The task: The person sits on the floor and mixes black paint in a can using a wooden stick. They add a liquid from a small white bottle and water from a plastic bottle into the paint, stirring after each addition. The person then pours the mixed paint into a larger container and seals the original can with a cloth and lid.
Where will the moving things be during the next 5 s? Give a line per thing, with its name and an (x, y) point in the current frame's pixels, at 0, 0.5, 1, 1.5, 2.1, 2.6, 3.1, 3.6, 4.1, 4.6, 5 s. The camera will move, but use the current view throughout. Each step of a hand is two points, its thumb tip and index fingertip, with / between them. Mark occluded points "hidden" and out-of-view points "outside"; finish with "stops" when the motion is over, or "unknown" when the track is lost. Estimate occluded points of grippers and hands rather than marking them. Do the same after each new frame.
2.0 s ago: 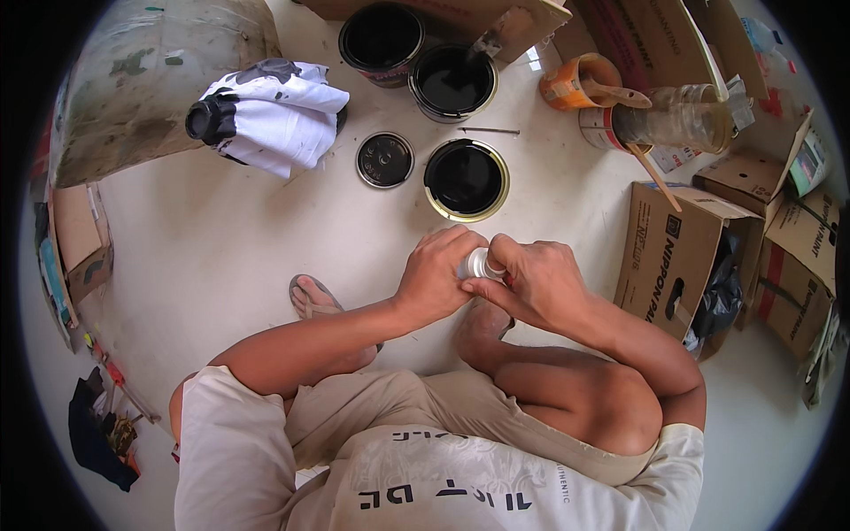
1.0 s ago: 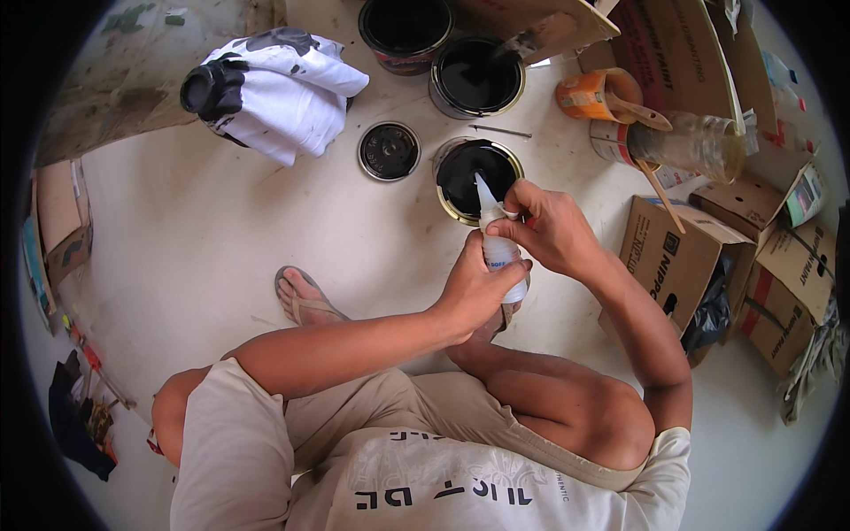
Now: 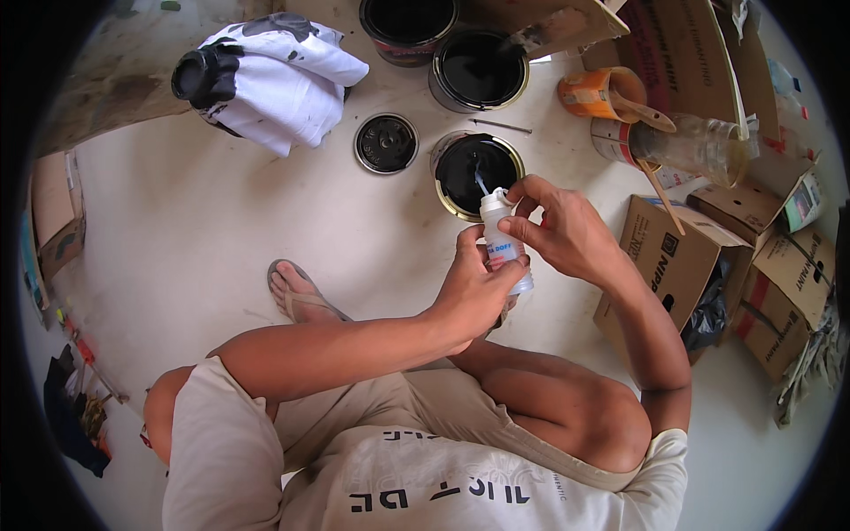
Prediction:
small white plastic bottle: (505, 242) (507, 239) (511, 237) (522, 227) (514, 225) (516, 226) (514, 229) (517, 225) (570, 173) (561, 156) (561, 156)
small red bottle cap: hidden hidden hidden (549, 207) (546, 210) (547, 213) (540, 209) (533, 204) (584, 157) (568, 110) (547, 63)
flat wooden stirring stick coated in black paint: (513, 41) (513, 41) (513, 41) (513, 41) (513, 41) (513, 41) (513, 41) (513, 41) (513, 41) (527, 37) (531, 80)
left hand: (525, 256)/(497, 232) (530, 252)/(485, 229) (442, 361)/(445, 337) (326, 432)/(339, 365) (306, 458)/(325, 408) (303, 468)/(324, 411) (312, 473)/(332, 412) (317, 468)/(344, 399) (318, 460)/(339, 387) (326, 450)/(338, 376) (319, 447)/(334, 376)
right hand: (504, 222)/(515, 203) (504, 234)/(516, 203) (509, 231)/(512, 199) (519, 223)/(519, 185) (523, 222)/(520, 180) (523, 230)/(522, 188) (523, 227)/(522, 184) (522, 232)/(524, 189) (570, 177)/(583, 145) (519, 45)/(529, 44) (531, 80)/(535, 79)

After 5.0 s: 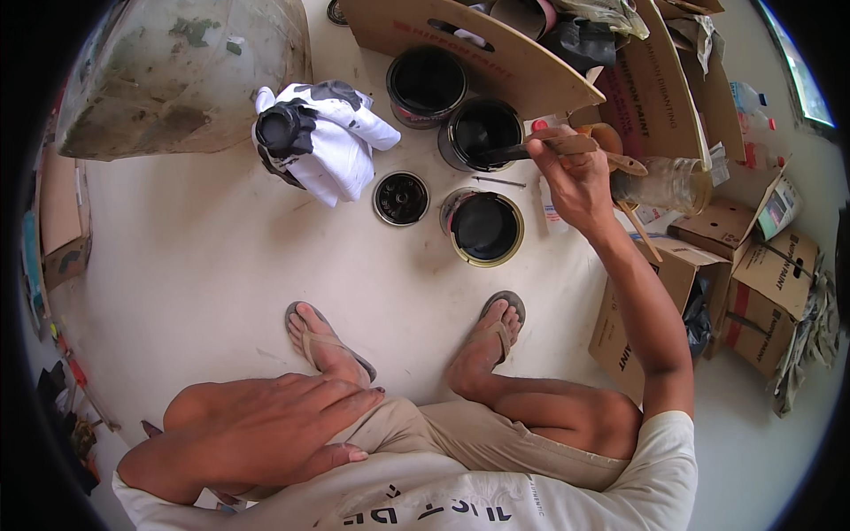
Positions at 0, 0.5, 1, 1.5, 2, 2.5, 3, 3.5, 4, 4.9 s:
flat wooden stirring stick coated in black paint: (529, 150) (563, 148) (568, 156) (573, 143) (577, 148) (581, 154) (553, 188) (578, 156) (576, 169) (503, 229)
right hand: (526, 146)/(529, 143) (602, 129)/(593, 126) (611, 138)/(608, 136) (616, 133)/(609, 131) (601, 140)/(597, 130) (585, 156)/(583, 143) (551, 202)/(549, 184) (609, 143)/(603, 136) (620, 149)/(616, 142) (497, 237)/(496, 227)

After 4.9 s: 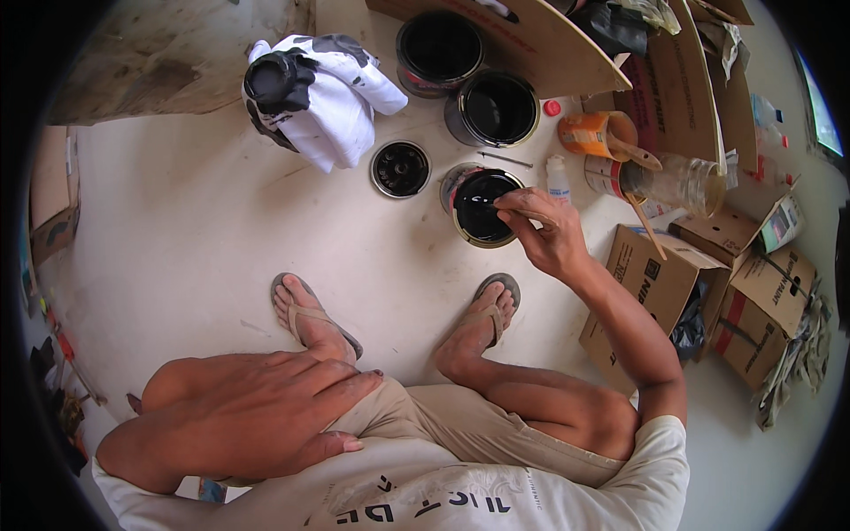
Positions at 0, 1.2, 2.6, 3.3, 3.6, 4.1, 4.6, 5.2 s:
flat wooden stirring stick coated in black paint: (511, 210) (511, 222) (506, 207) (508, 219) (519, 202) (520, 211) (522, 202) (529, 195)
right hand: (501, 217)/(501, 207) (505, 232)/(497, 218) (497, 213)/(492, 205) (502, 223)/(496, 213) (510, 207)/(503, 197) (510, 213)/(506, 205) (514, 203)/(511, 197) (519, 202)/(516, 190)

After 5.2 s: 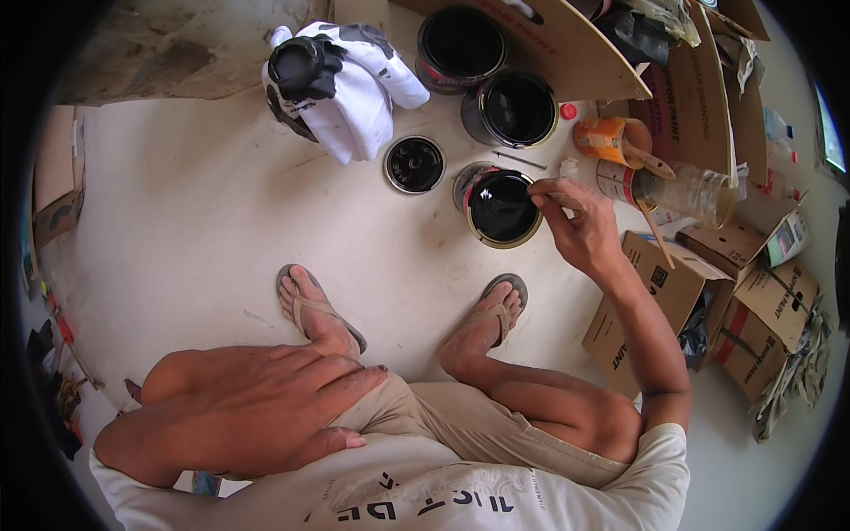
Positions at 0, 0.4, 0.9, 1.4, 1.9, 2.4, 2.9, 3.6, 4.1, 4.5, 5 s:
flat wooden stirring stick coated in black paint: (545, 198) (533, 228) (528, 220) (527, 234) (524, 239) (526, 220) (526, 222) (538, 213) (545, 207) (590, 201) (625, 210)
right hand: (534, 204)/(532, 192) (532, 231)/(516, 216) (536, 226)/(518, 213) (528, 236)/(513, 225) (517, 241)/(506, 231) (517, 224)/(512, 216) (514, 217)/(509, 210) (531, 219)/(525, 208) (542, 202)/(540, 204) (629, 174)/(622, 172) (670, 186)/(661, 175)

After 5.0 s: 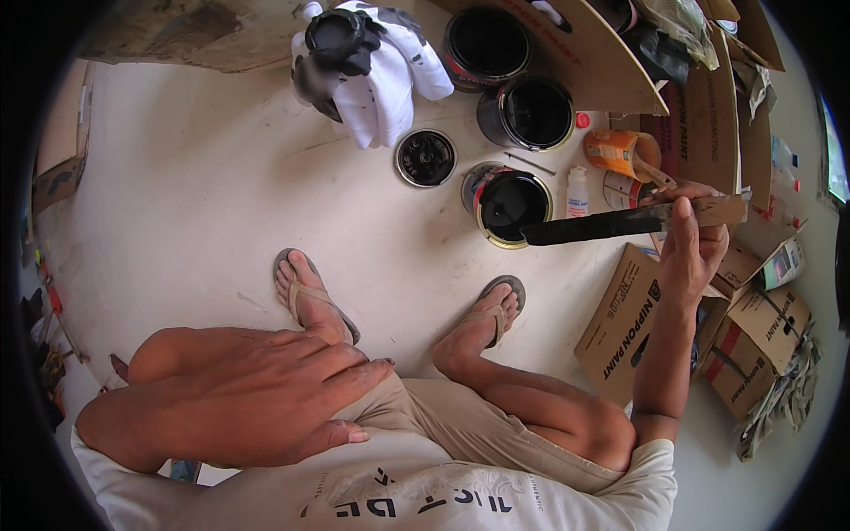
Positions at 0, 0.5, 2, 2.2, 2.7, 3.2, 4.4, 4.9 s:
flat wooden stirring stick coated in black paint: (635, 220) (635, 221) (598, 218) (578, 221) (622, 199) (626, 115) (546, 118) (533, 124)
left hand: (359, 445)/(376, 370) (360, 444)/(377, 370) (358, 446)/(374, 373) (359, 446)/(375, 373) (360, 445)/(375, 371) (356, 437)/(370, 365) (355, 442)/(372, 367) (344, 433)/(362, 363)
right hand: (680, 201)/(672, 189) (677, 200)/(668, 191) (614, 203)/(611, 198) (593, 204)/(594, 194) (650, 175)/(646, 164) (638, 106)/(638, 95) (532, 118)/(527, 108) (523, 127)/(517, 119)

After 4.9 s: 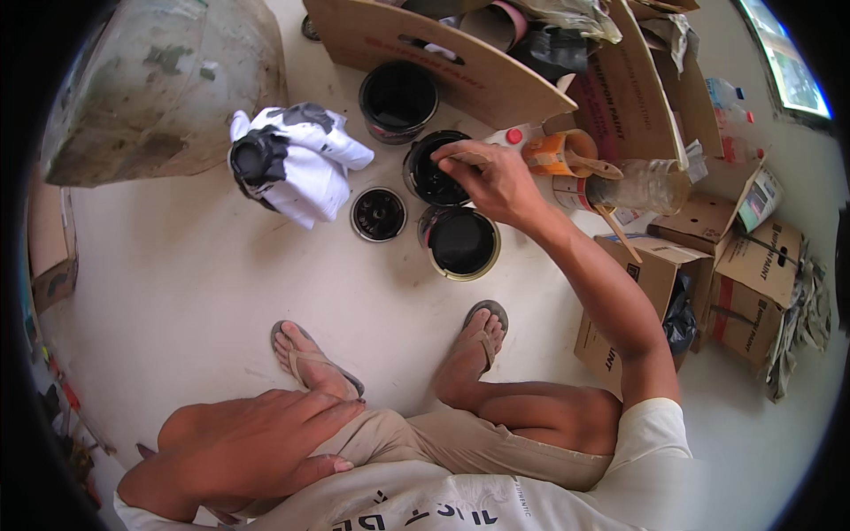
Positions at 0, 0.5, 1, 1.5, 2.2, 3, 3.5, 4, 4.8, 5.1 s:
flat wooden stirring stick coated in black paint: (454, 162) (462, 165) (471, 148) (475, 143) (487, 140) (482, 132) stops
clear plastic water bottle with blue cap: (720, 94) (720, 94) (720, 94) (720, 94) (720, 94) (720, 94) (720, 94) (720, 94) (716, 97) (752, 98)
left hand: (346, 468)/(352, 408) (354, 466)/(361, 408) (351, 463)/(356, 406) (347, 460)/(368, 407) (349, 461)/(361, 404) (325, 425)/(340, 366) (364, 425)/(381, 394) (377, 410)/(381, 396) (392, 410)/(386, 389) (441, 401)/(441, 371)
right hand: (450, 166)/(444, 160) (454, 163)/(451, 160) (465, 154)/(463, 150) (463, 147)/(460, 142) (473, 149)/(472, 145) (497, 152)/(508, 115) (704, 133)/(718, 114) (723, 97)/(740, 99) (720, 86)/(731, 91) (767, 85)/(774, 90)

